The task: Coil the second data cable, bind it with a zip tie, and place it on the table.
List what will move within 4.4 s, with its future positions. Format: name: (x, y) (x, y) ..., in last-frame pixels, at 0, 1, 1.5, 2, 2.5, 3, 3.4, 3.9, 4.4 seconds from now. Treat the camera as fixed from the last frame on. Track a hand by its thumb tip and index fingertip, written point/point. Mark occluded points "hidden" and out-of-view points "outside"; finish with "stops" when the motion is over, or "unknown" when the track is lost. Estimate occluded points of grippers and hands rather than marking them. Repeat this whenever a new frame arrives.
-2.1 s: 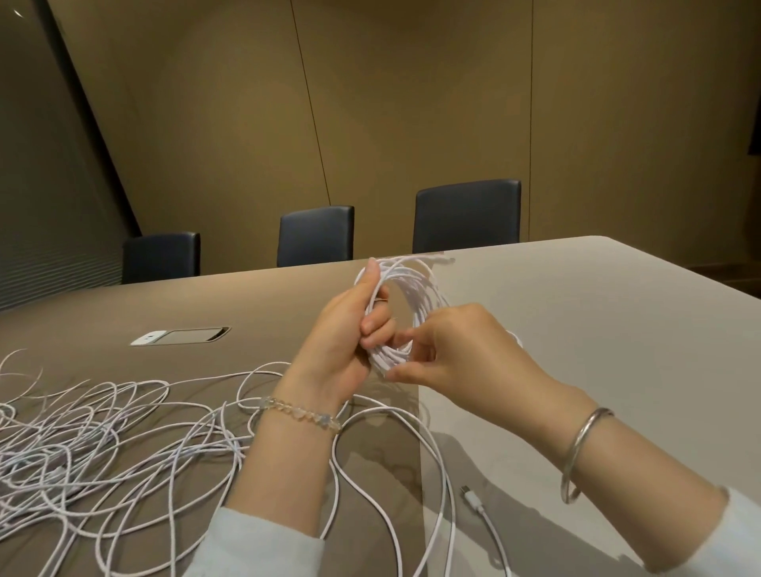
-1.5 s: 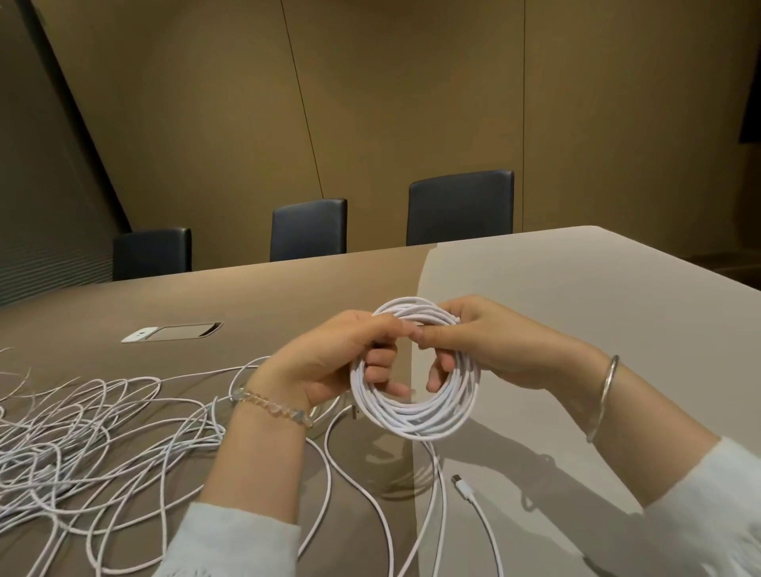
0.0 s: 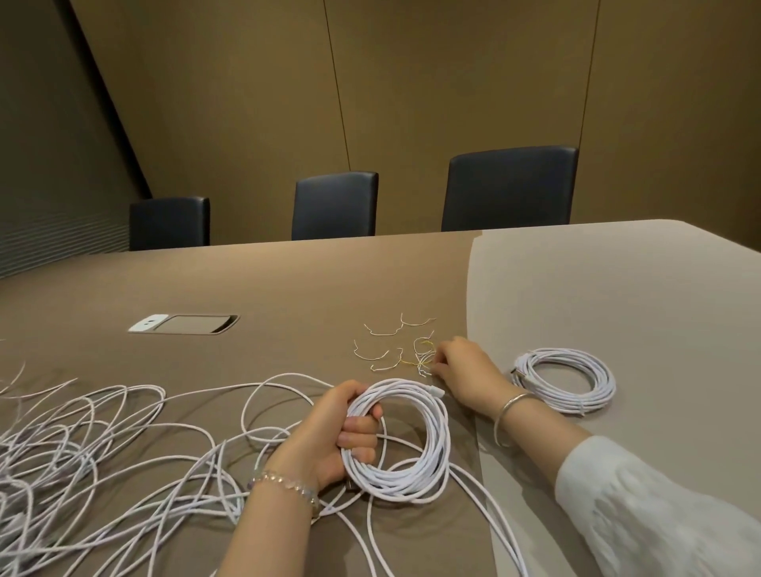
white data cable: (397, 440) (434, 464) (457, 487) (466, 492) (467, 472) (466, 454) (460, 468) (465, 469) (457, 465)
white twist tie: (426, 362) (438, 432) (473, 411) (475, 410) (475, 430) (458, 425) (467, 413) (461, 410) (456, 417)
left hand: (371, 396)/(377, 413) (409, 393)/(417, 426) (439, 397)/(445, 434) (441, 403)/(426, 442) (430, 394)/(439, 412) (418, 386)/(449, 403) (423, 397)/(436, 407) (426, 389)/(448, 404) (424, 391)/(438, 378)
right hand: (436, 361)/(439, 370) (466, 455)/(458, 464) (491, 402)/(500, 419) (484, 402)/(487, 412) (478, 428)/(478, 430) (462, 428)/(453, 428) (466, 409)/(457, 405) (465, 416)/(461, 416) (470, 424)/(471, 425)

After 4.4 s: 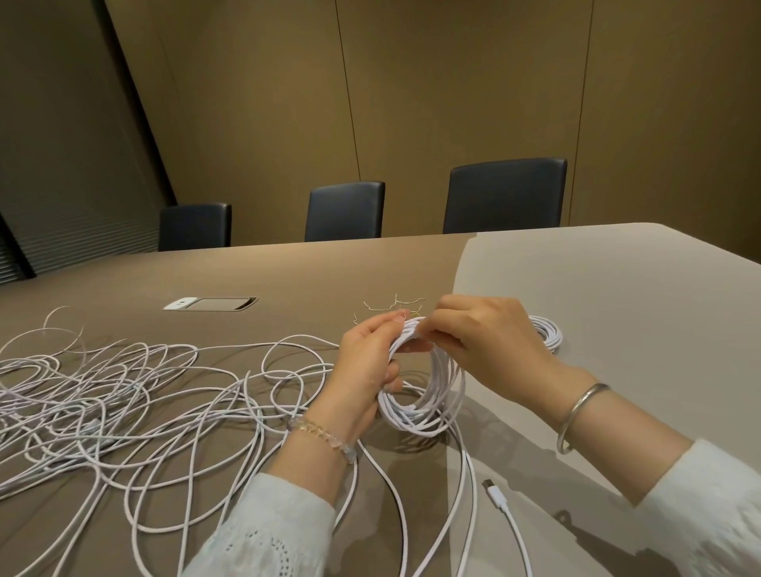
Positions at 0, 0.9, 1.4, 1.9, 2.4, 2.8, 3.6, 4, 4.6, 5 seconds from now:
white data cable: (422, 377) (441, 396) (441, 423) (431, 418) (431, 354) (450, 383) (441, 363) (445, 381) (379, 299) (424, 319)
white twist tie: (415, 327) (436, 325) (423, 348) (427, 346) (438, 318) (438, 329) (445, 306) (421, 323) (387, 346) (413, 373)
left hand: (399, 322)/(410, 315) (440, 343)/(450, 346) (438, 365)/(429, 374) (444, 366)/(446, 380) (443, 332)/(447, 325) (450, 339)/(428, 285) (416, 342)/(430, 333) (429, 336)/(433, 352) (343, 289)/(358, 294) (414, 320)/(411, 319)
right hand: (424, 330)/(427, 335) (431, 324)/(423, 323) (423, 343)/(414, 345) (431, 339)/(421, 341) (435, 309)/(438, 299) (440, 324)/(426, 317) (430, 324)/(438, 328) (418, 345)/(422, 303) (417, 294)/(425, 347) (449, 303)/(441, 300)

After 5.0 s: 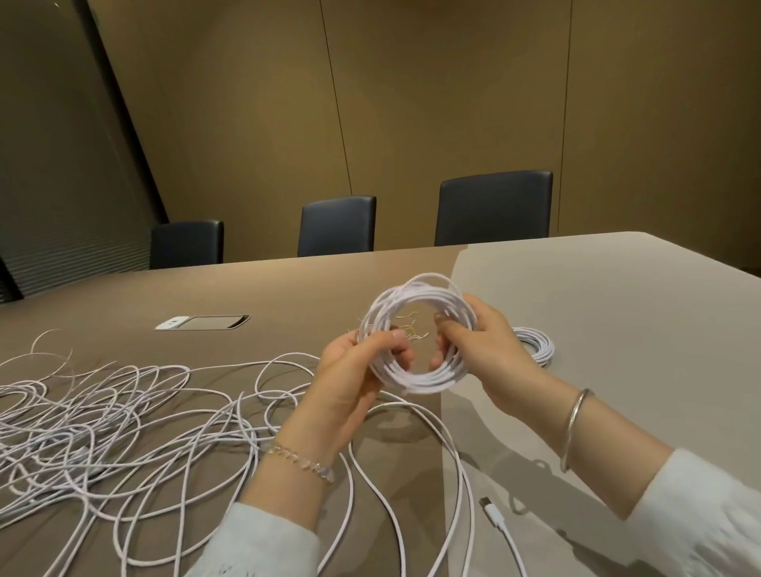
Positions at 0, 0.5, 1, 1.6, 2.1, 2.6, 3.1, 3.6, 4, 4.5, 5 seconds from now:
white data cable: (416, 335) (401, 404) (388, 420) (374, 410) (373, 412) (376, 417) (382, 418) (394, 421) (406, 429) (408, 438) (400, 444)
white twist tie: (407, 390) (404, 463) (385, 473) (381, 461) (379, 460) (379, 465) (382, 470) (380, 471) (391, 482) (388, 493) (375, 500)
white twist tie: hidden hidden (400, 340) (405, 345) (407, 310) (393, 394) (393, 387) (389, 366) (405, 368) stops
left hand: (406, 338)/(403, 336) (394, 376)/(392, 381) (374, 358)/(371, 389) (355, 360)/(351, 394) (354, 359)/(347, 389) (352, 354)/(364, 392) (357, 356)/(373, 397) (379, 349)/(398, 367) (412, 381)/(413, 374) (405, 385)/(414, 394) (403, 392)/(407, 405)
right hand: (440, 319)/(432, 316) (402, 368)/(389, 320) (383, 385)/(374, 379) (406, 348)/(409, 350) (420, 311)/(418, 314) (400, 393)/(403, 397) (411, 391)/(406, 403) (402, 361)/(401, 368) (408, 355)/(408, 362) (411, 367)/(401, 352) (406, 379)/(407, 377)

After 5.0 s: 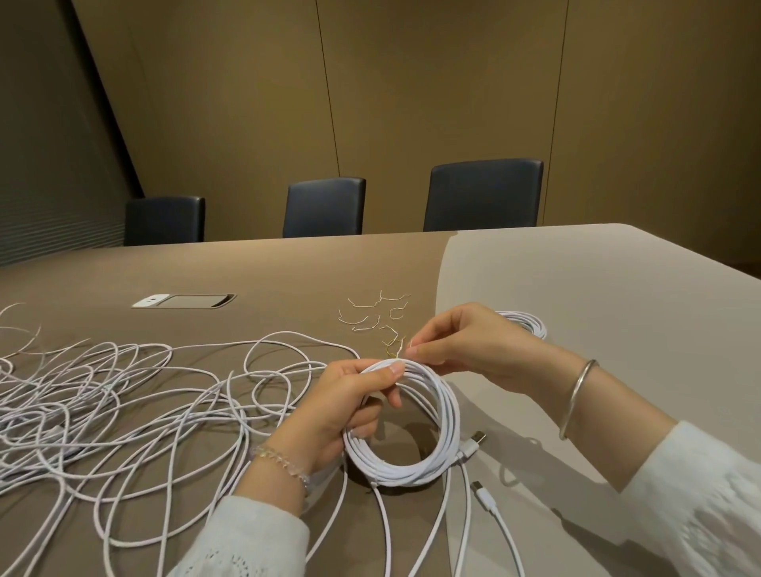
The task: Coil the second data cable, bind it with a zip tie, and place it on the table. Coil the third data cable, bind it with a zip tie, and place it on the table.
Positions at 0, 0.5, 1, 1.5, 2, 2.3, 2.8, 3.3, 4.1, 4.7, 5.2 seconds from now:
white data cable: (403, 422) (392, 460) (419, 356) (413, 381) (422, 396) (465, 391) (559, 398) stops
white data cable: (388, 512) (388, 512) (388, 512) (388, 512) (388, 512) (388, 512) (388, 512) (381, 538) (323, 542) (268, 483) (261, 518)
white twist tie: (375, 478) (342, 511) (364, 472) (385, 435) (402, 457) (447, 450) (542, 432) hidden hidden hidden hidden
white twist tie: (401, 351) (399, 382) (420, 333) (405, 320) (417, 334) (456, 341) (557, 369) hidden hidden hidden hidden
left hand: (404, 371)/(408, 384) (414, 398)/(401, 414) (421, 343)/(418, 356) (417, 332)/(421, 334) (417, 351)/(405, 321) (444, 348)/(451, 343) (498, 370)/(503, 359) (395, 408)/(409, 403) (361, 449)/(380, 404) (101, 354)/(143, 341) (184, 430)/(212, 434)
right hand: (406, 358)/(406, 356) (399, 376)/(398, 379) (427, 329)/(423, 338) (406, 313)/(401, 306) (413, 331)/(398, 331) (466, 356)/(454, 343) (557, 352)/(560, 344) (500, 574)/(554, 564) (382, 462)/(378, 467) (300, 506)/(283, 489) (186, 476)/(219, 451)

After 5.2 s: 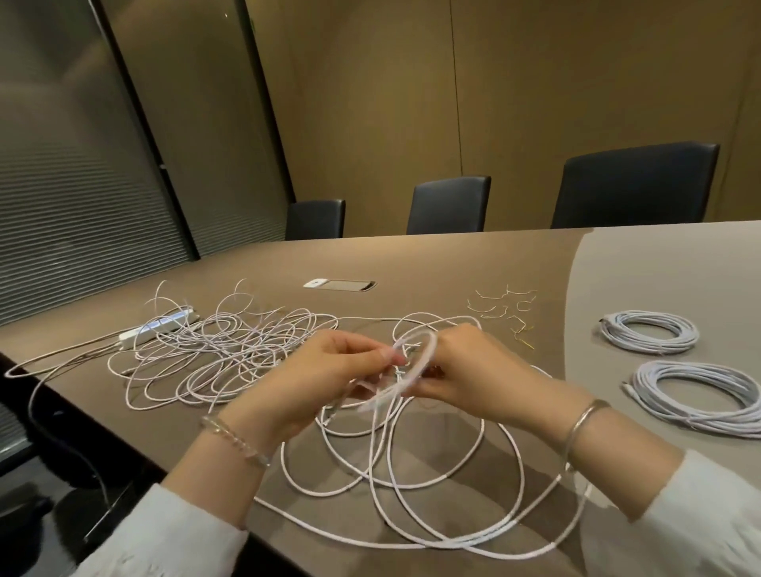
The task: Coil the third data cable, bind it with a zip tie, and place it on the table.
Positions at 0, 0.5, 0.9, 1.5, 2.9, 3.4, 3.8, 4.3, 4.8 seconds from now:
white data cable: (416, 440) (432, 451) (426, 446) (411, 414) (422, 410) (413, 400) (406, 395) (384, 388) (383, 388)
left hand: (394, 356)/(405, 363) (406, 369)/(404, 357) (417, 375)/(430, 392) (332, 269)/(338, 282) (418, 302)/(404, 324) (389, 277)/(393, 295) (387, 299)/(383, 317) (330, 272)/(335, 288) (330, 269)/(343, 290)
right hand: (392, 385)/(405, 377) (436, 379)/(446, 387) (425, 343)/(429, 364) (458, 363)/(460, 367) (439, 318)/(427, 294) (432, 320)/(430, 318) (431, 325)/(428, 343) (456, 324)/(454, 354) (423, 354)/(429, 358)

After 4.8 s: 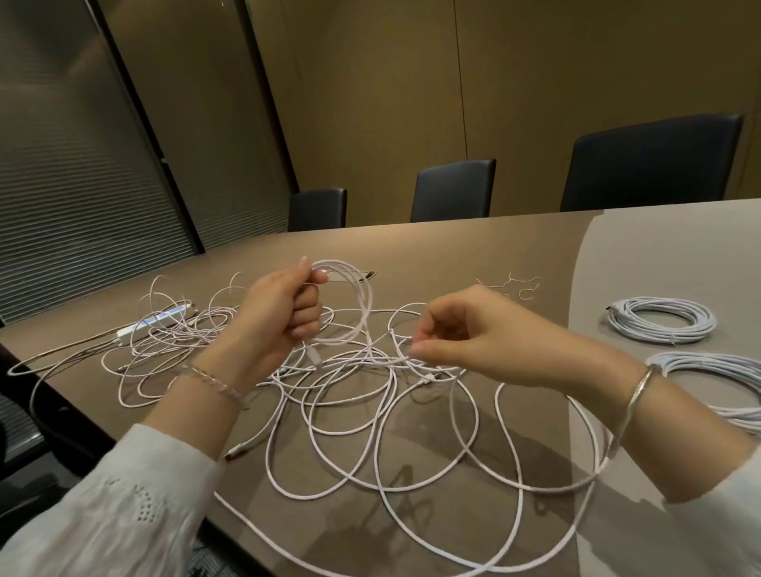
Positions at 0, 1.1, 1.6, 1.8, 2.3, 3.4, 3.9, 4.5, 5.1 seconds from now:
white data cable: (380, 381) (378, 366) (406, 382) (414, 390) (422, 401) (365, 364) (416, 384) (372, 343) (418, 320)
left hand: (310, 259)/(323, 281) (284, 255)/(281, 270) (382, 300)/(370, 324) (402, 307)/(389, 332) (420, 316)/(403, 340) (258, 267)/(263, 283) (411, 305)/(412, 329) (297, 248)/(288, 265) (370, 247)/(383, 269)
right hand: (405, 349)/(412, 354) (460, 344)/(469, 336) (423, 288)/(408, 259) (419, 300)/(412, 304) (407, 310)/(416, 306) (446, 377)/(453, 366) (395, 322)/(401, 317) (457, 358)/(464, 346) (505, 334)/(504, 336)

